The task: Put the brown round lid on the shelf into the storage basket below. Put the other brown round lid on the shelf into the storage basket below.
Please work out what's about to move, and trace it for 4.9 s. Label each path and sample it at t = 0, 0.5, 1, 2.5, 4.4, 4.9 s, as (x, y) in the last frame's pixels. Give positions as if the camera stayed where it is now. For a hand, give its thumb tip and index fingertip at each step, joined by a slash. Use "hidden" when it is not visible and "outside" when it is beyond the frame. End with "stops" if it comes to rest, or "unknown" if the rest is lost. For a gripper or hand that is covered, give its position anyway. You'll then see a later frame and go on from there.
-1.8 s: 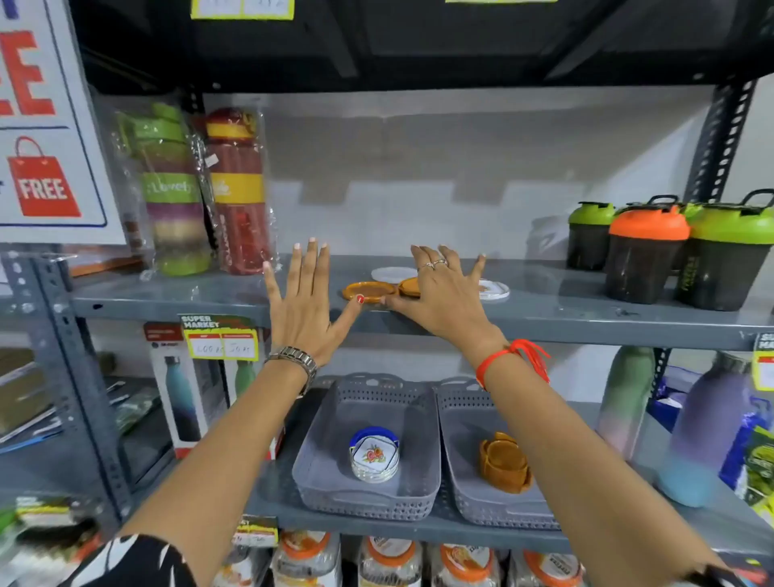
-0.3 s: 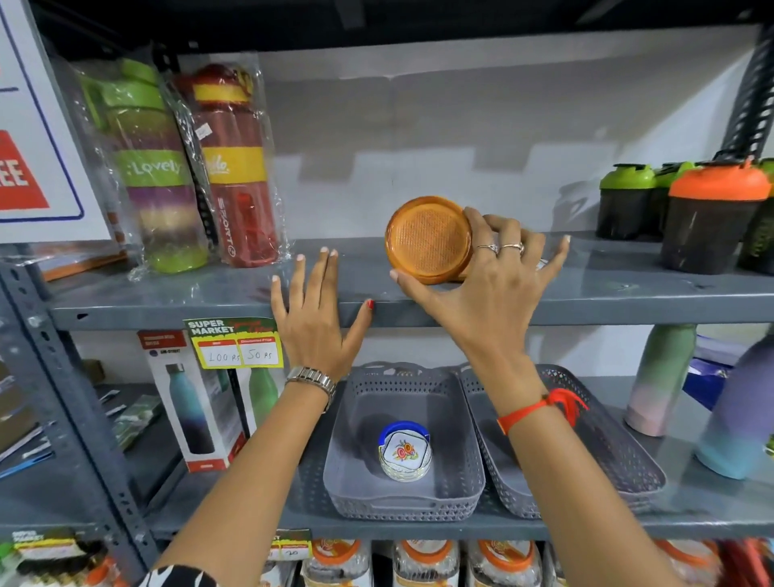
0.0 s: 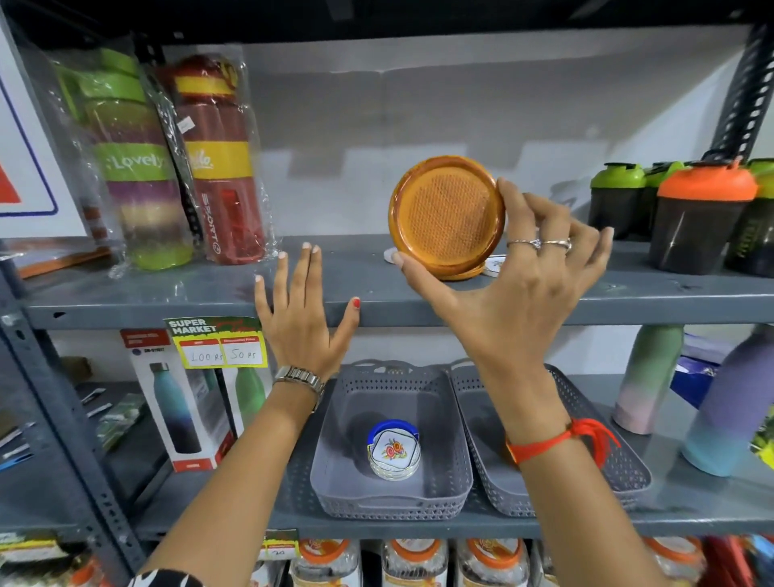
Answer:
brown round lid: (446, 215) (521, 368) (539, 429) stops
brown round lid: (464, 275) (464, 275) (464, 275) (455, 264) hidden (580, 287)
left hand: (351, 290)/(311, 246) (436, 311)/(407, 261) (442, 304)/(412, 258) (440, 302)/(396, 259) (442, 303)/(399, 256) (441, 305)/(402, 260)
right hand: (403, 247)/(502, 193) (490, 385)/(552, 357) (523, 440)/(557, 433) (431, 273)/(475, 251) unknown

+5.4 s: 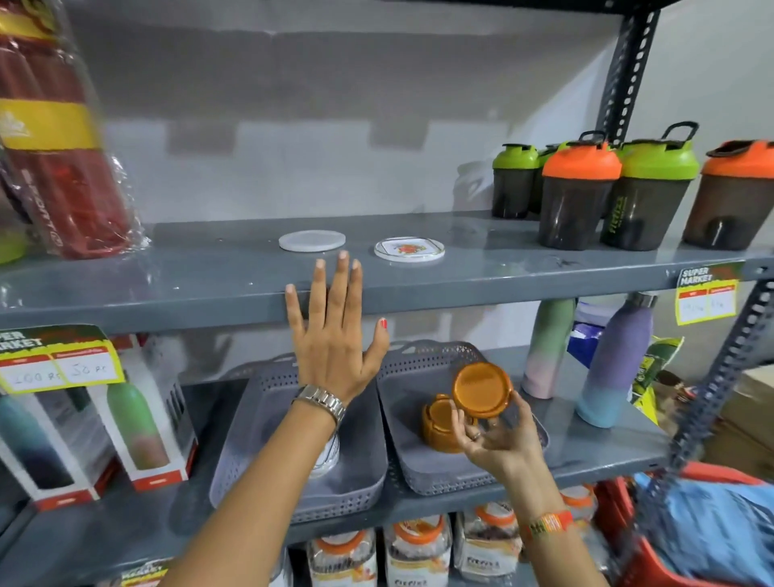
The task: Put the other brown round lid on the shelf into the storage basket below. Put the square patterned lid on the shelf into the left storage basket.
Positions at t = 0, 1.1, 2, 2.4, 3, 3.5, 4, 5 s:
brown round lid: (481, 390) (451, 408) (442, 414) stops
square floral patterned lid: (409, 248) (409, 248) (409, 248) (409, 248) (402, 245) (376, 196) (329, 165) (307, 451)
left hand: (378, 310)/(346, 257) (378, 309)/(345, 258) (380, 306)/(345, 255) (377, 309)/(333, 253) (340, 300)/(292, 244) (328, 292)/(279, 245) (288, 294)/(226, 248) (278, 305)/(237, 260)
right hand: (502, 381)/(470, 393) (467, 419)/(472, 420) (453, 349)/(456, 352) (417, 238)/(441, 222) (380, 250)/(438, 239) (345, 235)/(421, 184) (284, 240)/(407, 140) (288, 471)/(340, 439)

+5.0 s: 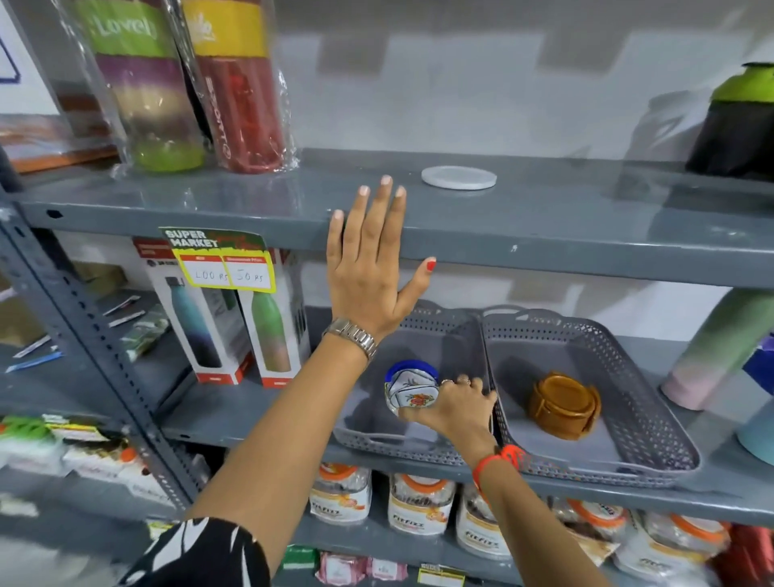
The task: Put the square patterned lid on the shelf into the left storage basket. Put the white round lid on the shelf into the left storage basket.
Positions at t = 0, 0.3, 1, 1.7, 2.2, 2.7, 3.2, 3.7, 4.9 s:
white round lid with lattice rim: (458, 178) (458, 178) (458, 178) (458, 178) (451, 174) (495, 147) (571, 81) (564, 78) (416, 388)
right hand: (395, 409)/(445, 392) (392, 403)/(441, 374) (419, 369)/(434, 343) (424, 179)/(493, 156) (429, 179)/(489, 170) (470, 160)/(542, 145) (502, 135)/(692, 49) (476, 140)/(685, 50) (430, 373)/(403, 382)

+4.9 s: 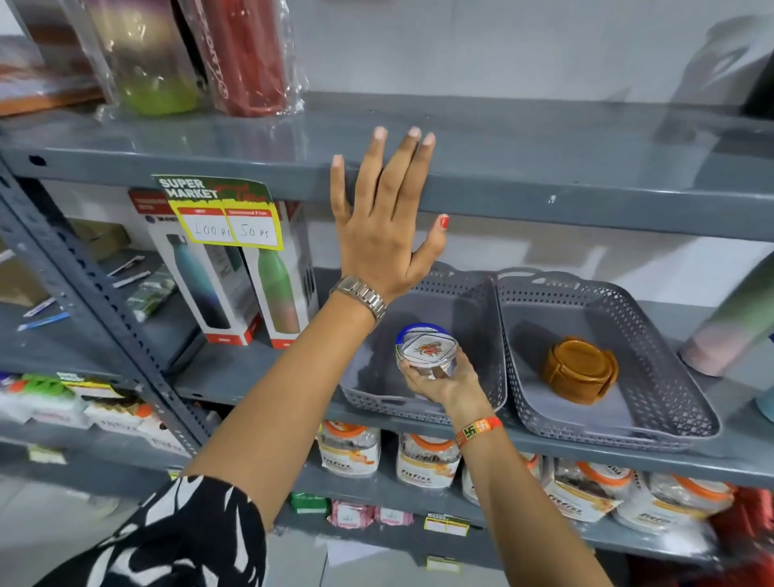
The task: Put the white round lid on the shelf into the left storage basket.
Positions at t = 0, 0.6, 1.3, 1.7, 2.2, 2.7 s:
left hand: (441, 202)/(420, 133) (443, 200)/(419, 132) (445, 202)/(421, 133) (418, 305)/(408, 254) (381, 297)/(411, 327) (407, 274)/(408, 295)
right hand: (443, 335)/(414, 344) (425, 348)/(415, 347) (433, 339)/(424, 338) (430, 365)/(462, 346) (427, 382)/(440, 340) (438, 359)/(471, 303)

